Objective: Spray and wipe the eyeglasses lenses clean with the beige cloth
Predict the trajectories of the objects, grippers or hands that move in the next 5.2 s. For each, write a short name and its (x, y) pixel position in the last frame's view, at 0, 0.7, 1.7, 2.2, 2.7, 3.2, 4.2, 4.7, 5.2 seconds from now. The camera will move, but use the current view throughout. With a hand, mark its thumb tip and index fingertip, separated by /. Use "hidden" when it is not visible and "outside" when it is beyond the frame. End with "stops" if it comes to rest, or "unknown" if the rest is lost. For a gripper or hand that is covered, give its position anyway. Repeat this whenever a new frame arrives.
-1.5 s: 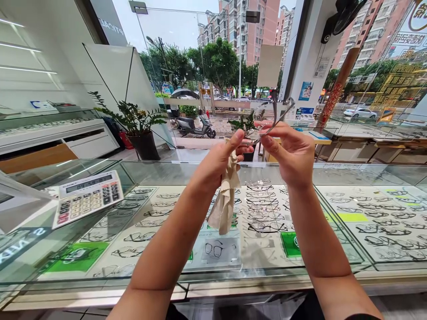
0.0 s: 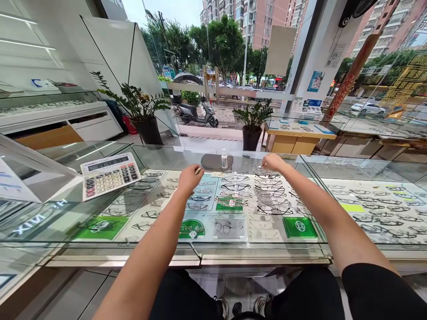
clear rose-gold eyeglasses: (231, 203) (231, 203) (230, 202) (247, 171) (251, 165) (250, 166) stops
beige cleaning cloth: (198, 171) hidden hidden (184, 193) stops
left hand: (203, 171)/(201, 172) (198, 165)/(200, 166) (213, 169)/(209, 173) (234, 159)/(226, 162) (244, 165)/(236, 171) (244, 170)/(237, 172) (250, 171)/(246, 171) (251, 172)/(247, 171) (246, 167)/(242, 168)
right hand: (261, 166)/(262, 163) (233, 190)/(236, 193) (242, 201)/(237, 204) (254, 173)/(249, 173) (257, 168)/(252, 168) (254, 168)/(250, 168) (253, 169)/(249, 169) (252, 167)/(253, 168) (252, 170)/(254, 172)

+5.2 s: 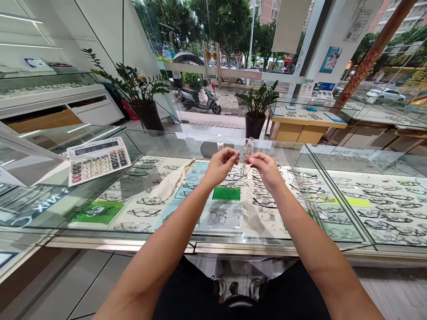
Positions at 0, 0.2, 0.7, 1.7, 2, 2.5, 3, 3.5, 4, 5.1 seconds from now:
clear rose-gold eyeglasses: (246, 156) (245, 158) (242, 165) (263, 144) (263, 145) (277, 143) (278, 141) (268, 146) (249, 154) (254, 151)
small spray bottle: (220, 143) (220, 143) (220, 143) (220, 143) (220, 143) (220, 143) (221, 148) (225, 139) (227, 158) (237, 163)
left hand: (241, 156)/(238, 157) (232, 150)/(232, 153) (221, 146)/(223, 146) (248, 163)/(243, 159) (254, 170)/(250, 160) (224, 155)/(223, 144) (230, 152)/(227, 145) (230, 153)/(218, 145) (228, 142)/(232, 160) (247, 159)/(240, 165)
right hand: (248, 159)/(250, 161) (249, 159)/(249, 162) (247, 162)/(249, 166) (266, 150)/(264, 152) (269, 148)/(267, 151) (285, 144)/(282, 147) (285, 144)/(282, 146) (270, 149)/(269, 150) (249, 157)/(249, 159) (253, 154)/(253, 156)

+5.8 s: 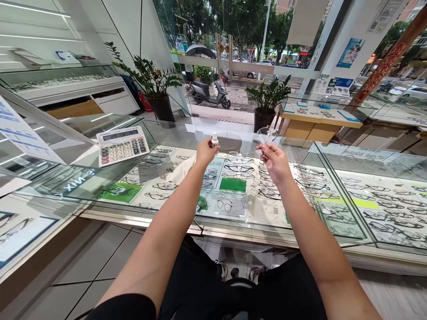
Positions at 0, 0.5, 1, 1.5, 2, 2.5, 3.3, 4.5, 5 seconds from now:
clear rose-gold eyeglasses: (264, 144) (265, 144) (266, 143) (275, 132) (301, 100) (280, 104) (274, 102) (284, 105) (282, 101)
beige cleaning cloth: (180, 172) (195, 162) (193, 160) (211, 127) (271, 105) (272, 110) (261, 114) (279, 115) (280, 113)
left hand: (219, 146)/(216, 144) (203, 158)/(198, 149) (190, 138)/(186, 134) (211, 111)/(201, 106) (273, 70)/(265, 76) (268, 92)/(258, 98) (277, 94)/(267, 94) (293, 116)/(286, 111) (285, 89)/(283, 103)
right hand: (262, 147)/(262, 148) (263, 146)/(262, 148) (263, 146)/(262, 148) (271, 133)/(271, 135) (320, 70)/(307, 82) (289, 86)/(284, 94) (278, 90)/(276, 98) (297, 80)/(292, 90) (294, 84)/(289, 92)

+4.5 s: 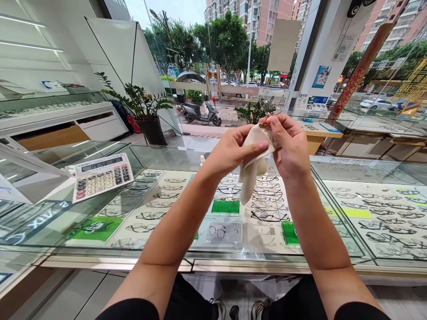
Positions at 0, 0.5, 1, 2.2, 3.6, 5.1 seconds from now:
clear rose-gold eyeglasses: (264, 136) (261, 133) (262, 135) (247, 138) (254, 139) (251, 139)
beige cleaning cloth: (254, 158) (252, 159) (252, 157) (235, 151) (243, 155) (239, 151)
left hand: (273, 147)/(267, 140) (262, 124)/(264, 133) (272, 134)/(267, 132) (250, 130)/(246, 127) (253, 120)/(249, 132) (244, 108)/(243, 128)
right hand: (271, 117)/(270, 122) (268, 121)/(267, 125) (266, 118)/(262, 124) (248, 136)/(249, 141) (256, 138)/(256, 143) (251, 136)/(251, 144)

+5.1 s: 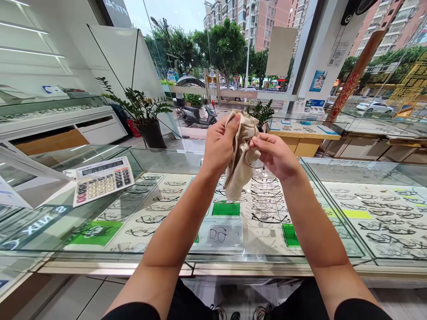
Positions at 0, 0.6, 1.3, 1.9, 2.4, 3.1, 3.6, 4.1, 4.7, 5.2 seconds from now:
clear rose-gold eyeglasses: (251, 142) (262, 138) (259, 143) (272, 139) (254, 110) stops
beige cleaning cloth: (240, 154) (215, 147) (224, 145) (229, 143) (206, 134) stops
left hand: (245, 113)/(243, 131) (227, 109)/(220, 123) (257, 153)/(246, 116) (263, 152)/(252, 111) (249, 124)/(210, 93) (247, 126)/(221, 92) (243, 126)/(221, 88) (245, 126)/(219, 90) (244, 125)/(219, 89) (242, 126)/(216, 88)
right hand: (251, 139)/(251, 146) (270, 128)/(271, 135) (265, 139)/(267, 149) (293, 120)/(284, 136) (291, 133)/(301, 104) (277, 132)/(301, 100) (280, 130)/(300, 99) (280, 130)/(301, 99) (279, 130)/(299, 99) (277, 132)/(295, 101)

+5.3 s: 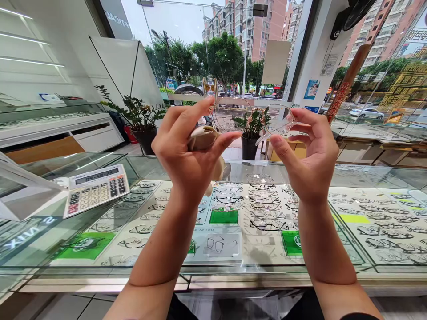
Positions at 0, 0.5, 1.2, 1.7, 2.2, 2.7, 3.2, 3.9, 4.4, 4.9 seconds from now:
clear rose-gold eyeglasses: (252, 121) (254, 118) (257, 120) (257, 121) (253, 116) (255, 117) (252, 116) (255, 121) (257, 122) (260, 123)
beige cleaning cloth: (206, 146) (208, 153) (212, 156) (214, 155) (215, 149) (217, 156) (221, 155) (222, 148) (224, 153) (226, 162)
left hand: (240, 135)/(215, 100) (236, 131)/(218, 101) (239, 133)/(226, 108) (243, 133)/(228, 110) (242, 134)/(219, 102) (242, 133)/(223, 108) (236, 128)/(217, 101) (243, 132)/(217, 102) (245, 133)/(221, 102) (248, 134)/(230, 112)
right hand: (273, 140)/(289, 112) (273, 141)/(292, 110) (275, 138)/(288, 113) (272, 137)/(287, 112) (276, 138)/(290, 109) (280, 135)/(292, 108) (283, 132)/(288, 109) (293, 123)/(289, 115) (296, 123)/(288, 117) (298, 123)/(291, 113)

